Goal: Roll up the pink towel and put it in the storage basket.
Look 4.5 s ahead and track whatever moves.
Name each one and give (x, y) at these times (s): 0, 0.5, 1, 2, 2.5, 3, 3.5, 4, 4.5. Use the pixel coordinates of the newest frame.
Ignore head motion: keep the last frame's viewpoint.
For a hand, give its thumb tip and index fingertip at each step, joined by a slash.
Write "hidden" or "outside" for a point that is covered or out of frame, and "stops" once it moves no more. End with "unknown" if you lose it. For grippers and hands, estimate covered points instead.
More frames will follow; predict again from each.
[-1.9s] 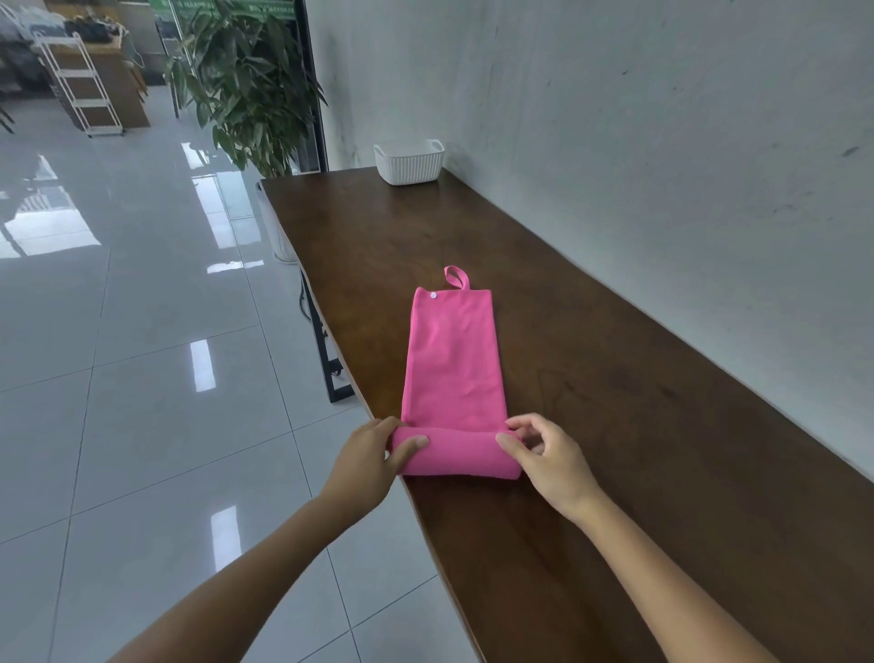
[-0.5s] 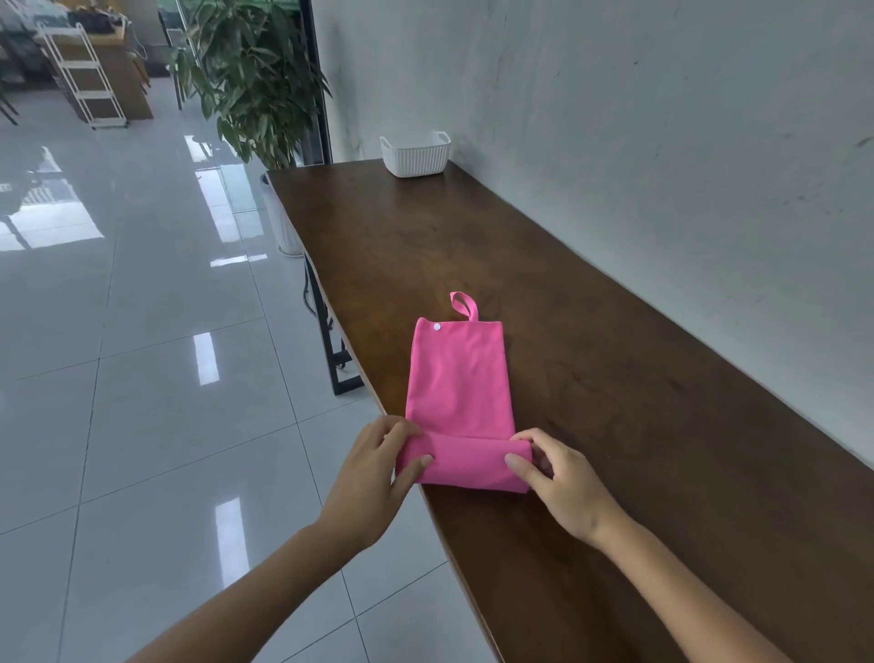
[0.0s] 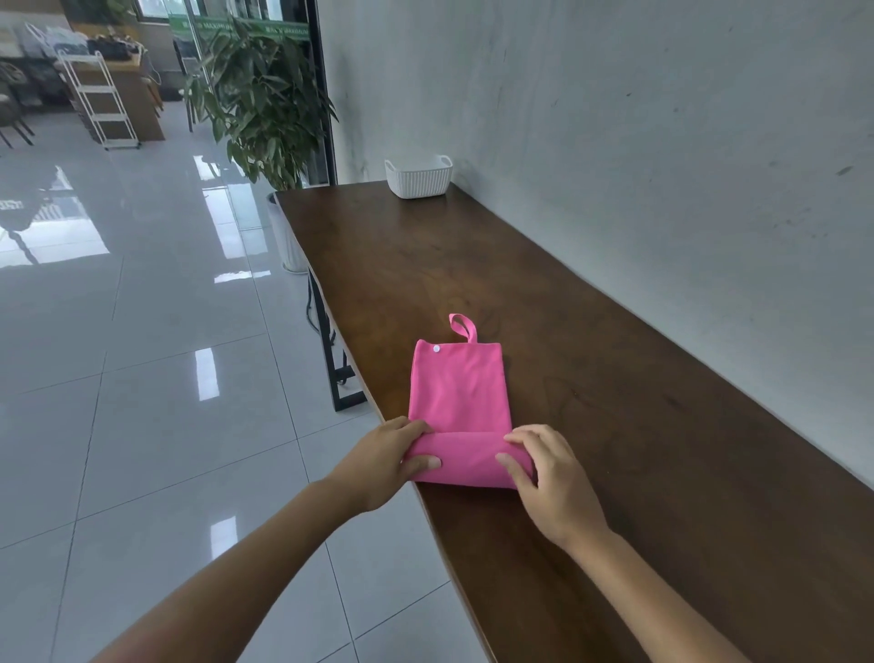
pink towel: (462, 417) (467, 464) (469, 445) (470, 461) (482, 438) (482, 422) (492, 417) (464, 444) (358, 407)
left hand: (442, 454)/(435, 435) (435, 480)/(435, 473) (459, 489)/(444, 451) (454, 508)/(466, 457) (498, 472)/(471, 413) (487, 451)/(482, 396) (511, 443)/(498, 385) (479, 400)/(485, 395) (365, 353)/(379, 371)
right hand: (502, 454)/(505, 440) (507, 514)/(507, 475) (498, 440)/(508, 437) (493, 468)/(493, 440) (523, 446)/(529, 418) (535, 460)/(540, 422) (519, 445)/(536, 402) (499, 428)/(518, 389) (396, 417)/(391, 375)

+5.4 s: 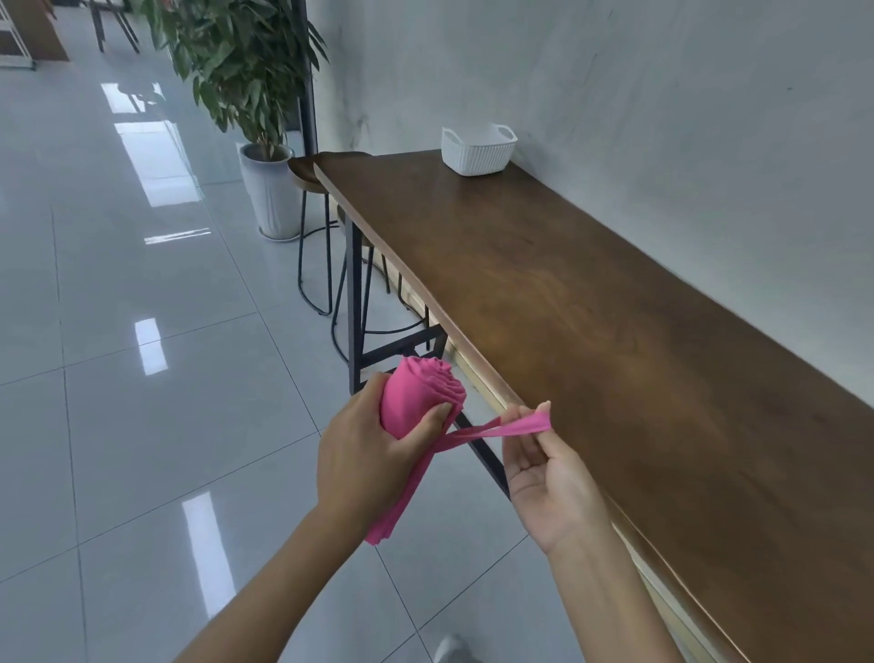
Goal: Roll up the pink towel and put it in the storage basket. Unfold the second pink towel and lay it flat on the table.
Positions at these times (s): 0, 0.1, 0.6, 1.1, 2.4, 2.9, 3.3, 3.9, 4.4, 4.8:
pink towel: (414, 431) (409, 421) (418, 299) (403, 242) (339, 141) (430, 107) (480, 111) (487, 143) stops
left hand: (447, 406)/(413, 401) (442, 396)/(407, 397) (420, 255)/(410, 292) (401, 245)/(398, 235) (331, 138)/(347, 130) (424, 109)/(425, 108) (475, 118)/(470, 106) (482, 142)/(480, 146) (445, 172)/(455, 173) (467, 244)/(478, 247)
right hand: (540, 403)/(512, 408) (530, 390)/(499, 389) (433, 289)/(434, 264) (433, 213)/(431, 219) (350, 126)/(357, 130) (460, 119)/(467, 116) (482, 129)/(487, 121) (473, 142)/(480, 141) (461, 197)/(469, 196) (471, 284)/(482, 281)

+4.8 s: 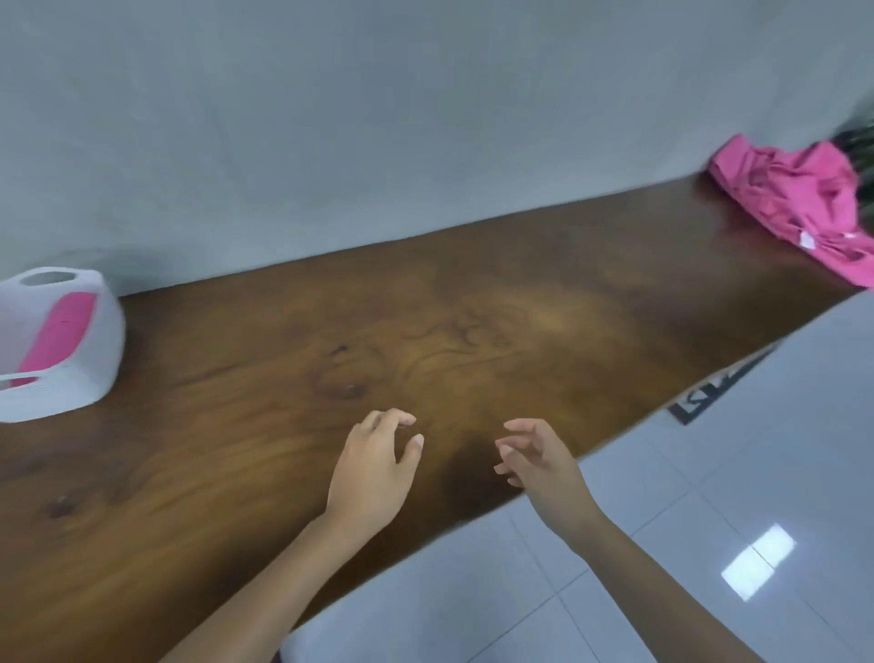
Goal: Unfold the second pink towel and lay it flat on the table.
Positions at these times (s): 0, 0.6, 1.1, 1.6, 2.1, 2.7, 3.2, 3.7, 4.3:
pink towel: (806, 195) (806, 195) (806, 195) (806, 195) (806, 195) (818, 204) (851, 192) outside (779, 221)
left hand: (417, 435)/(415, 420) (702, 395)/(691, 392) (772, 323)/(762, 318) (784, 280)/(765, 263) (782, 270)/(760, 254) (790, 265)/(764, 250) (790, 266)/(761, 252) (775, 244)/(769, 237) (663, 210)/(661, 215)
right hand: (508, 449)/(506, 433) (809, 437)/(807, 426) outside outside outside (856, 238)/(858, 244) outside outside (770, 156)/(759, 156)

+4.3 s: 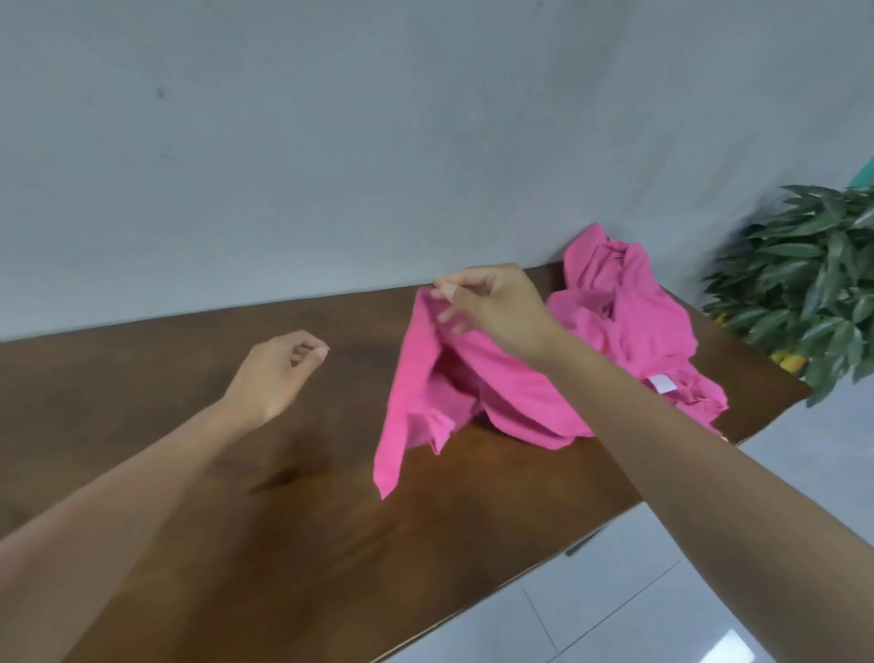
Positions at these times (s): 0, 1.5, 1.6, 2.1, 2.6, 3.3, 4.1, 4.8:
pink towel: (526, 376) (498, 397) (495, 403) (519, 531) outside outside hidden outside
left hand: (323, 349)/(328, 356) (298, 386)/(313, 389) (291, 389)/(304, 396) outside outside unknown
right hand: (448, 290)/(438, 287) (566, 383)/(566, 400) (573, 392)/(568, 408) (534, 660)/(543, 648) outside outside outside outside

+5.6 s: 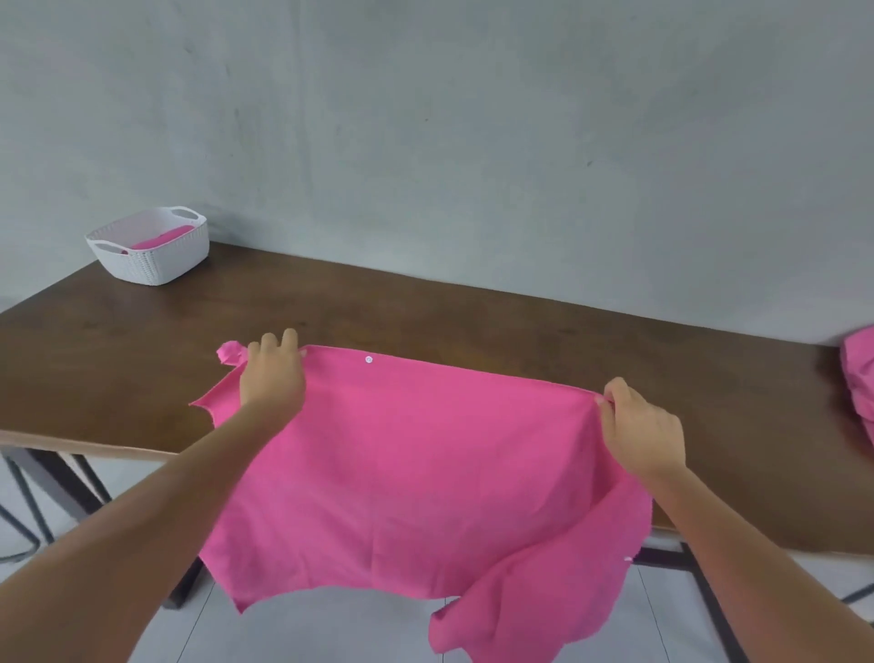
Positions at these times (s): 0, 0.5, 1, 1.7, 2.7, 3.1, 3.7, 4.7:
pink towel: (437, 485) (440, 460) (434, 410) (416, 338) (395, 346) (385, 346) (392, 367) (422, 380)
left hand: (296, 351)/(286, 354) (314, 381)/(313, 382) (330, 322)/(325, 309) (339, 277)/(337, 274) (316, 272)/(289, 265) (293, 274)/(285, 261) (279, 335)/(261, 326) (295, 315)/(283, 294)
right hand: (606, 399)/(618, 407) (566, 411)/(575, 415) (538, 353)/(546, 353) (509, 289)/(521, 294) (404, 306)/(422, 296) (404, 304)/(422, 297) (389, 337)/(404, 323) (408, 376)/(419, 364)

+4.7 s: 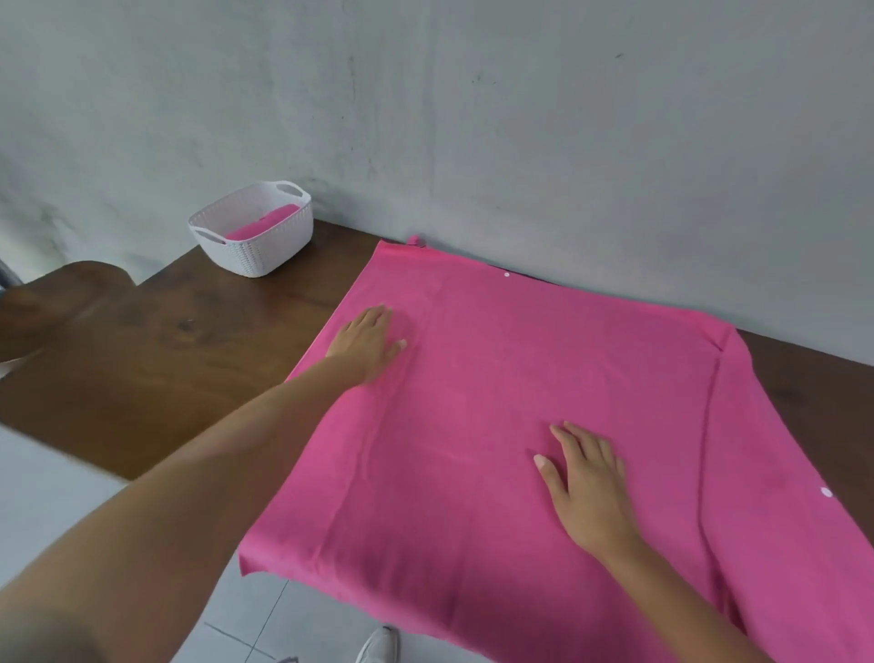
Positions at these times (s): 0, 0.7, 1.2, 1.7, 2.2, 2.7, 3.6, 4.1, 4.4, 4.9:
pink towel: (560, 458) (513, 416) (520, 465) (520, 481) (553, 521) (571, 509) (620, 496) (656, 488) (704, 502) (764, 502)
left hand: (400, 338)/(387, 305) (418, 265)/(408, 248) (462, 302)/(449, 278) (655, 540)/(641, 475) (695, 612)/(667, 525) (690, 559)/(661, 512) (711, 462)/(701, 429) (722, 399)/(706, 367) stops
right hand: (543, 456)/(555, 430) (526, 387)/(543, 371) (578, 438)/(595, 417) outside outside outside outside outside outside outside

